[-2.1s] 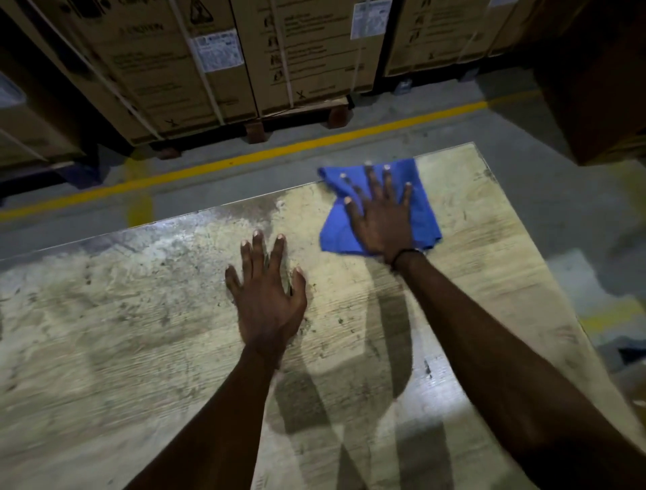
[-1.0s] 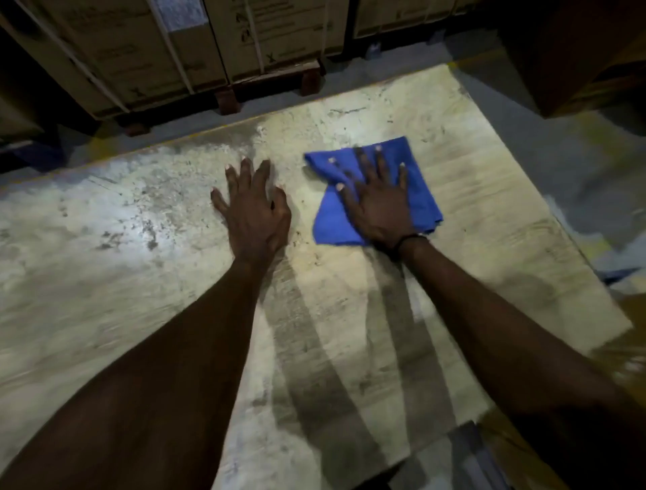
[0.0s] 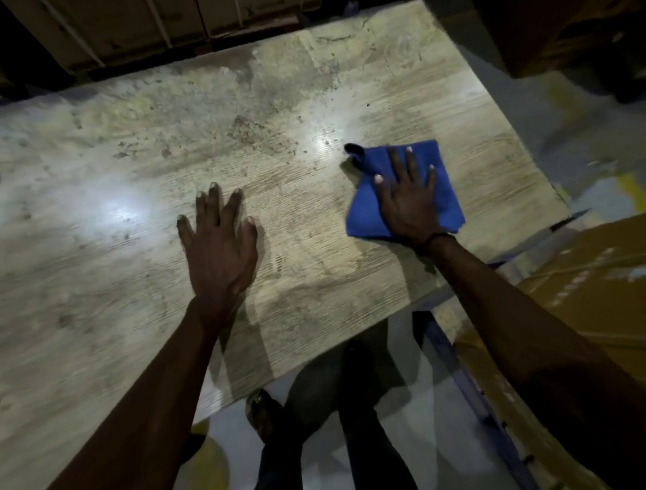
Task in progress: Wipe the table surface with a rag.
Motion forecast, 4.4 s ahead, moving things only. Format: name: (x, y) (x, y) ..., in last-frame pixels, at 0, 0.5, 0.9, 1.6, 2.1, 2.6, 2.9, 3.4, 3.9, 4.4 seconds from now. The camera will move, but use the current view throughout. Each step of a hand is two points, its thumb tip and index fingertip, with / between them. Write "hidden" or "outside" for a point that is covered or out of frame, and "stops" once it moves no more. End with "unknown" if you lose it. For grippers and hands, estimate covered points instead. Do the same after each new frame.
blue rag: (403, 191) (374, 232) (328, 263) (300, 150) (279, 112) (237, 108) (172, 118) (155, 101) (156, 134) (189, 172)
left hand: (244, 219)/(232, 191) (191, 245)/(178, 213) (160, 192)/(144, 164) (131, 157)/(107, 129) (126, 152)/(101, 123) (126, 155)/(101, 124) (118, 151)/(98, 129) (4, 170)/outside (1, 176)/outside (0, 176)/outside
right hand: (378, 179)/(387, 157) (346, 222)/(348, 196) (298, 256)/(287, 228) (271, 147)/(268, 121) (250, 107)/(252, 89) (210, 110)/(200, 84) (139, 123)/(127, 96) (112, 97)/(114, 74) (115, 130)/(118, 104) (151, 165)/(158, 136)

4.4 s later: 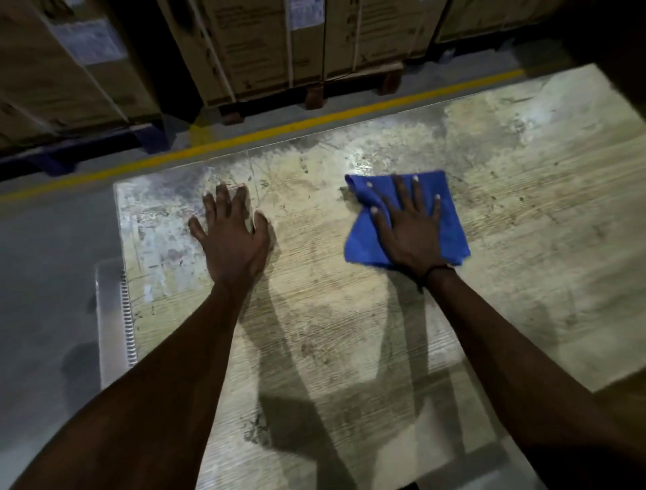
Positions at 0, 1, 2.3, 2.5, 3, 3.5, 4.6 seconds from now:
blue rag: (406, 219) (466, 367) (369, 447) (307, 400) (281, 390) (254, 282) (200, 236)
left hand: (258, 212)/(239, 188) (278, 381)/(267, 343) (207, 461)/(193, 419) (190, 464)/(172, 425) (169, 437)/(141, 396) (147, 295)/(118, 273) (114, 241)/(118, 228)
right hand: (375, 211)/(377, 184) (429, 367)/(415, 332) (329, 446)/(324, 402) (265, 401)/(267, 360) (234, 393)/(243, 348) (211, 285)/(218, 248) (159, 247)/(155, 213)

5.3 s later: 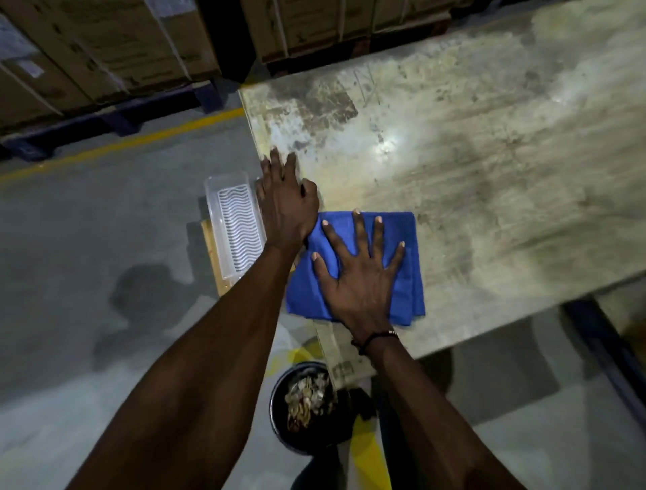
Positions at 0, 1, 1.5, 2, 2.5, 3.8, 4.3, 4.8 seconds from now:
blue rag: (358, 267) (474, 298) (569, 264) (624, 242) outside outside outside outside
left hand: (305, 182)/(290, 155) (442, 259)/(447, 229) (517, 235)/(529, 215) (574, 211)/(579, 192) outside outside outside outside
right hand: (319, 255)/(334, 222) (468, 279)/(500, 276) (572, 250)/(596, 245) (636, 234)/outside outside outside outside outside

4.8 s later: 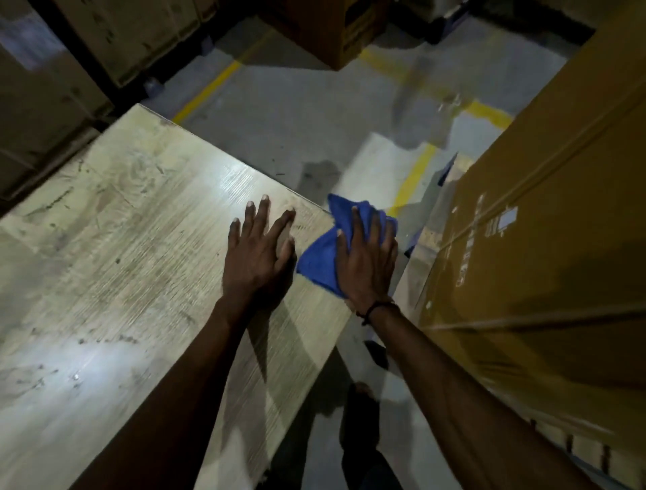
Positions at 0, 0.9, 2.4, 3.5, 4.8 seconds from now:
blue rag: (347, 245) (242, 190) (120, 155) outside outside
left hand: (286, 237)/(285, 209) (161, 181)/(143, 163) (14, 248)/outside outside outside
right hand: (341, 234)/(358, 212) (210, 180)/(219, 154) (70, 161)/(85, 155) outside outside

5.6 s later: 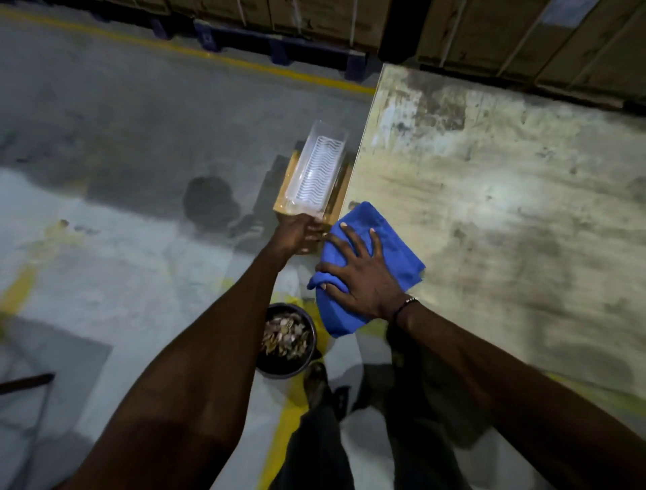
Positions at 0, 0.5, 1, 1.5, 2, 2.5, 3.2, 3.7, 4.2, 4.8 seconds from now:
blue rag: (365, 268) (411, 296) (484, 307) (481, 293) (505, 271) (486, 289) (505, 277) (605, 149) outside hidden
left hand: (312, 218)/(324, 224) (323, 262)/(328, 255) (398, 281)/(407, 253) (425, 255)/(422, 227) (420, 253)/(422, 223) (453, 249)/(437, 235) (457, 246)/(458, 238) (549, 151)/(551, 142) outside unknown
right hand: (324, 280)/(320, 267) (377, 325)/(365, 294) (440, 301)/(454, 268) (439, 289)/(451, 257) (469, 259)/(479, 232) (513, 271)/(510, 246) (547, 245)/(542, 234) outside outside unknown

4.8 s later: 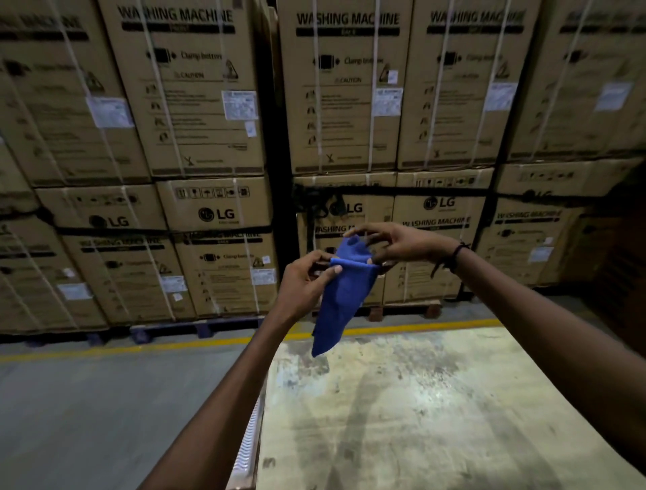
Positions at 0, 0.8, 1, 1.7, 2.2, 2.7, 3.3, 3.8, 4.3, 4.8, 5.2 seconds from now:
blue rag: (343, 291) (346, 263) (342, 257) (335, 238) (332, 232) (311, 270) (235, 401) outside (143, 470) (206, 421) (235, 430)
left hand: (336, 267)/(337, 266) (336, 224)/(332, 229) (331, 216)/(330, 219) (328, 213)/(327, 193) (329, 230)/(311, 182) (302, 273)/(284, 218) (227, 427)/(209, 365) outside/(77, 481) outside/(136, 436) (198, 438)/(200, 405) (228, 444)/(234, 417)
right hand: (371, 262)/(349, 238) (373, 214)/(364, 202) (363, 227)/(360, 201) (348, 209)/(367, 181) (342, 228)/(345, 185) (320, 285)/(324, 220) (252, 429)/(242, 344) outside/(123, 458) outside/(162, 436) (207, 436)/(223, 409) (231, 439)/(248, 417)

